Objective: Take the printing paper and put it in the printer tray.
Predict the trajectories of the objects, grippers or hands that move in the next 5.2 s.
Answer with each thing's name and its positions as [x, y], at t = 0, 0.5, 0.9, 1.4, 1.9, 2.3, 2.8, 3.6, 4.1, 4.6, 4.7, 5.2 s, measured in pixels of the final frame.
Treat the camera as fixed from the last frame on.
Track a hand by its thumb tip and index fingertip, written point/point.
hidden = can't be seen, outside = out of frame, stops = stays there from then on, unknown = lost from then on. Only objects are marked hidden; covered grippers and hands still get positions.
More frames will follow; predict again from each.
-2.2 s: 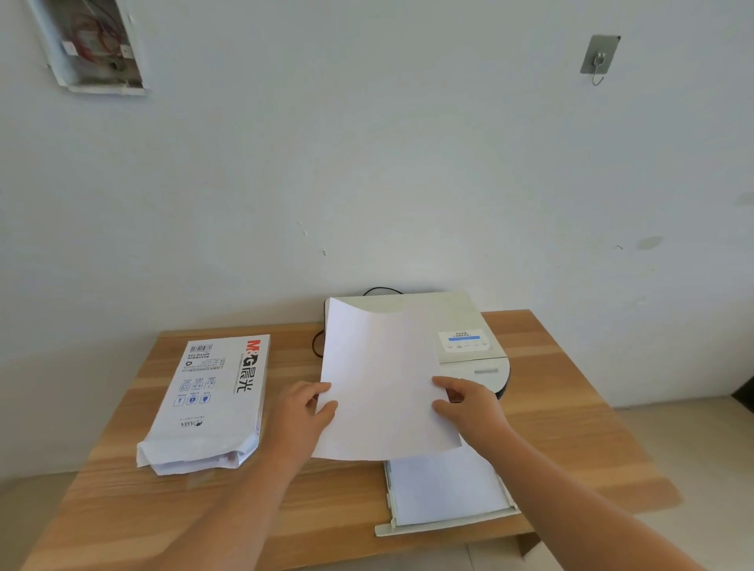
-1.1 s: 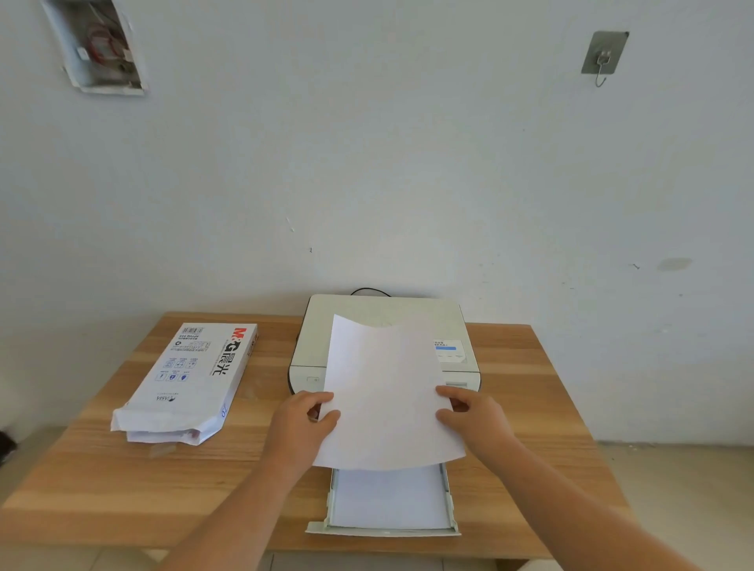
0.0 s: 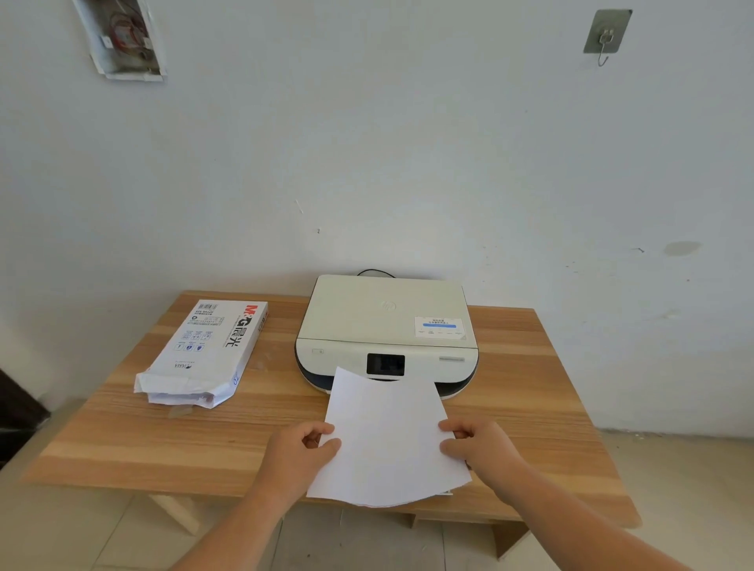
white printing paper sheets: [388, 438] [387, 447] [385, 453] [391, 454] [392, 457] [391, 461] [389, 461] [387, 459] [389, 451] [389, 441] stops
left hand: [337, 442]/[336, 428] [343, 440]/[340, 431] [342, 447]/[339, 438] [347, 452]/[347, 441] [350, 459]/[349, 446] [347, 466]/[347, 454] [341, 465]/[343, 461] [336, 477]/[338, 476] [341, 462]/[343, 463] [347, 443]/[348, 441] stops
right hand: [446, 448]/[440, 429] [441, 454]/[436, 437] [439, 463]/[435, 445] [444, 471]/[441, 452] [443, 477]/[440, 458] [440, 487]/[439, 469] [437, 494]/[436, 479] [439, 493]/[436, 482] [439, 478]/[436, 466] [436, 458]/[432, 447] stops

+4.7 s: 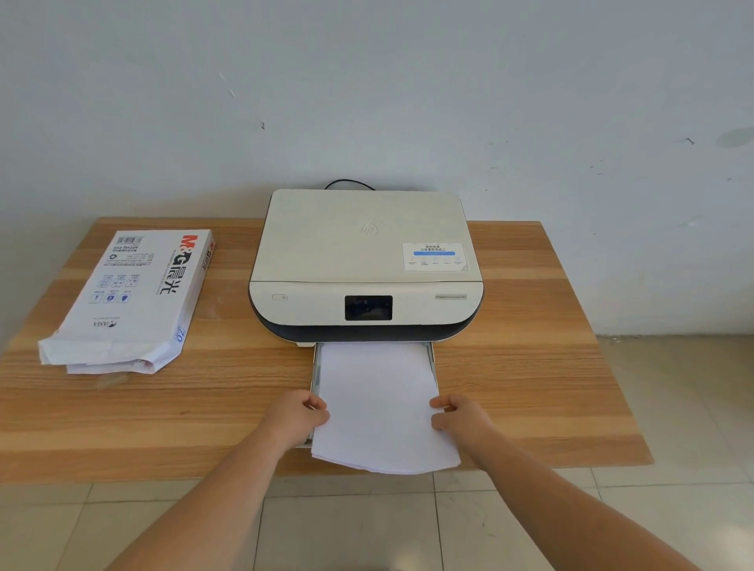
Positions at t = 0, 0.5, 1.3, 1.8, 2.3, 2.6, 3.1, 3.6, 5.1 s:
white printing paper sheets: [379, 407] [378, 408] [373, 390] [374, 388] [375, 391] stops
left hand: [326, 413]/[327, 408] [325, 410]/[326, 405] [316, 392]/[321, 372] [328, 393]/[325, 368] [326, 401]/[326, 374] [324, 410]/[324, 382] [320, 406]/[323, 382] [319, 398]/[323, 378] [333, 439]/[344, 390]
right hand: [436, 421]/[431, 405] [435, 424]/[428, 405] [429, 389]/[425, 371] [417, 387]/[422, 364] [419, 397]/[421, 370] [424, 407]/[422, 379] [429, 404]/[423, 379] [429, 397]/[420, 382] [418, 443]/[418, 383]

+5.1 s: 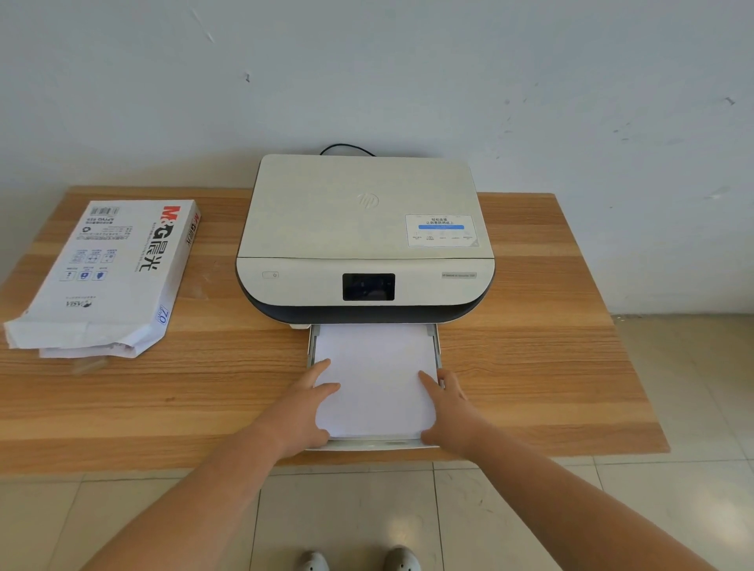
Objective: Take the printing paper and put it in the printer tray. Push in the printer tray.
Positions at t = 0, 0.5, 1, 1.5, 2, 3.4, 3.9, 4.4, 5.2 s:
left hand: [331, 428]/[342, 375] [334, 428]/[338, 391] [324, 436]/[326, 408] [329, 428]/[332, 396] [329, 425]/[335, 388] [329, 423]/[336, 382] [313, 383]/[313, 362] [313, 361]/[309, 369] [310, 358]/[307, 370]
right hand: [422, 432]/[423, 367] [423, 429]/[421, 377] [423, 425]/[421, 383] [431, 424]/[425, 383] [432, 424]/[425, 386] [426, 422]/[414, 382] [446, 373]/[449, 356] [445, 359]/[443, 365] [445, 363]/[447, 369]

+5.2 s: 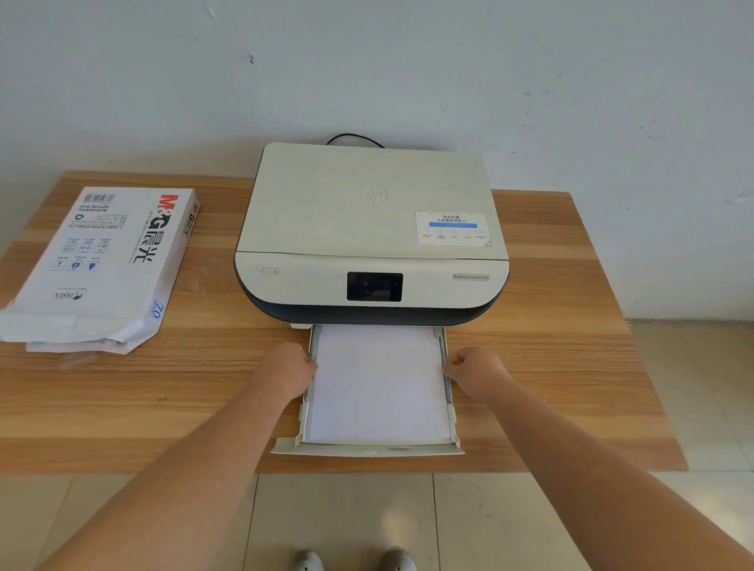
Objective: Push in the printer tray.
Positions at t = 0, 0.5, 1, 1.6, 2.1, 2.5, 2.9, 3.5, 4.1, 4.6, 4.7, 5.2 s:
left hand: [311, 360]/[307, 373] [309, 361]/[302, 375] [310, 362]/[305, 375] [314, 361]/[310, 373] [314, 362]/[307, 374] [312, 360]/[307, 373] [313, 358]/[308, 370] [312, 357]/[308, 369] [314, 357]/[311, 368] [327, 372]/[310, 376] [329, 381]/[316, 373] [340, 428]/[329, 382]
right hand: [453, 370]/[456, 376] [452, 367]/[458, 374] [449, 365]/[454, 372] [447, 365]/[453, 371] [446, 364]/[451, 372] [445, 363]/[451, 371] [444, 361]/[449, 371] [445, 363]/[447, 371] [445, 363]/[449, 371] [426, 384]/[440, 369] [422, 395]/[436, 368] [407, 435]/[419, 377]

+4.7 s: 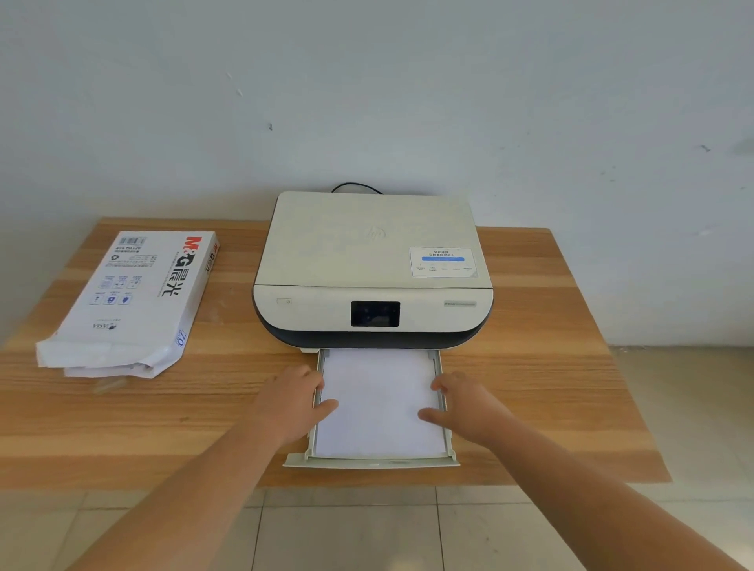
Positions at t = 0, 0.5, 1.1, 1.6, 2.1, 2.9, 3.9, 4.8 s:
white printing paper sheets: [379, 403] [379, 403] [379, 403] [379, 403] [378, 399] [378, 381] [377, 358] hidden
printer paper tray: [379, 414] [379, 414] [379, 414] [378, 415] [379, 411] [378, 389] [377, 363] [375, 351]
left hand: [336, 397]/[324, 391] [346, 438]/[336, 398] [346, 468]/[337, 418] [337, 466]/[331, 420] [339, 454]/[328, 401] [343, 414]/[325, 354] [339, 372]/[326, 313] [341, 352]/[328, 297]
right hand: [419, 409]/[431, 385] [406, 444]/[416, 393] [417, 473]/[419, 413] [421, 464]/[419, 413] [421, 452]/[421, 397] [417, 412]/[427, 348] [417, 373]/[424, 308] [412, 355]/[425, 290]

